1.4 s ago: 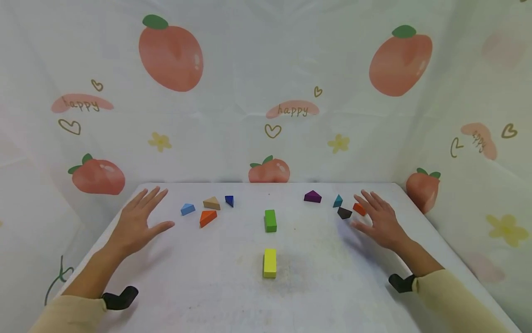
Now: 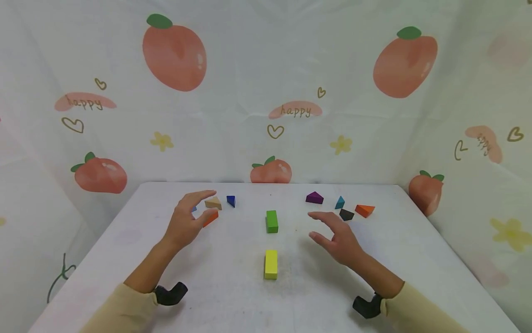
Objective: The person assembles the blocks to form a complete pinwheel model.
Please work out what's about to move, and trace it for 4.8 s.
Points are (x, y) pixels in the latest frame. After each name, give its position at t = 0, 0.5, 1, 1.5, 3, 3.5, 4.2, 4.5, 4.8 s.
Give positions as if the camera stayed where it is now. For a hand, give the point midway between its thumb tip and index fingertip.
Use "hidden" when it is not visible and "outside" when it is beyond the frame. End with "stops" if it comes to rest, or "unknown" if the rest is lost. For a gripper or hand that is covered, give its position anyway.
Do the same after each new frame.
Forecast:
yellow rectangular block: (271, 265) (271, 265) (271, 265) (271, 265) (271, 263) (274, 252) stops
left hand: (213, 202) (231, 208) (249, 216) (259, 218) (267, 222) (266, 222) (265, 228) stops
right hand: (307, 225) (293, 236) (282, 249) (272, 258) (269, 265) (273, 253) stops

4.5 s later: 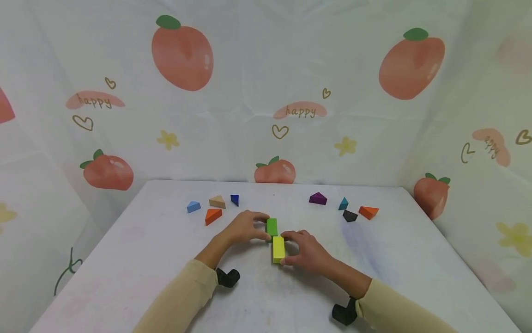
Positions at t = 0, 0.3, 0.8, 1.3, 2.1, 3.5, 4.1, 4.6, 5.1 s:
left hand: (268, 230) (268, 231) (269, 229) (271, 229) (274, 237) (277, 241) (276, 242) unknown
right hand: (277, 251) (277, 252) (275, 251) (275, 248) (274, 249) (273, 249) (275, 249) (283, 245) (291, 225)

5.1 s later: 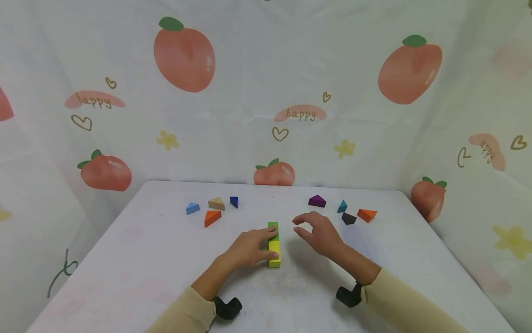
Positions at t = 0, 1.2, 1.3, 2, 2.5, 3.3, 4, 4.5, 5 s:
black triangular block: (349, 218) hidden hidden (348, 216) (349, 217) (348, 217) (338, 208) (326, 200) (310, 196)
right hand: (291, 227) (327, 213) (329, 213) (343, 215) (347, 219) (345, 219) (335, 211) (321, 203) (307, 199)

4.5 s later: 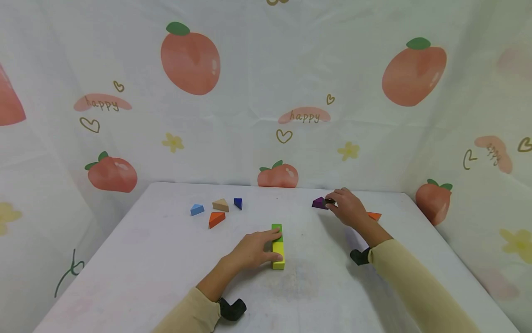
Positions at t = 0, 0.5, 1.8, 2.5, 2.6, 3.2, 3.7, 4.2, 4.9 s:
black triangular block: (330, 202) (314, 198) (287, 209) (283, 217) (283, 217) (282, 219) (279, 221) (276, 221) (274, 221)
right hand: (325, 205) (310, 200) (281, 211) (277, 217) (277, 216) (279, 217) (275, 220) stops

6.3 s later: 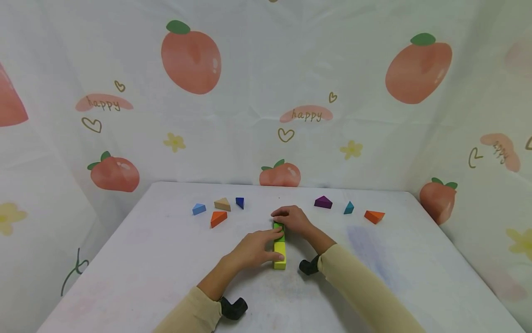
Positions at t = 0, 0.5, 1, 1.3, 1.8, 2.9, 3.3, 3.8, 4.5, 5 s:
purple triangular block: (323, 203) (323, 203) (323, 203) (323, 203) (323, 203) (323, 203) (323, 203) (321, 202) (317, 204) (310, 204)
right hand: (270, 219) (274, 219) (277, 221) (277, 222) (288, 214) (310, 197) (312, 197) (318, 200) (316, 203) (308, 203)

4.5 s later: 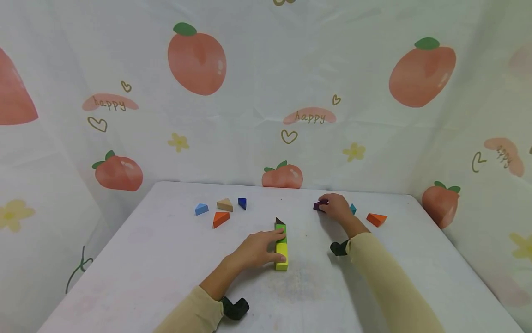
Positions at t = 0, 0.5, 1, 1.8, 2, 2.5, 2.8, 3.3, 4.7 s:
purple triangular block: (320, 205) (313, 205) (303, 206) (296, 213) (296, 214) (295, 213) (292, 215) (288, 216) (284, 218)
right hand: (318, 205) (311, 204) (300, 206) (293, 209) (296, 206) (294, 211) (290, 211) (286, 210) (283, 216)

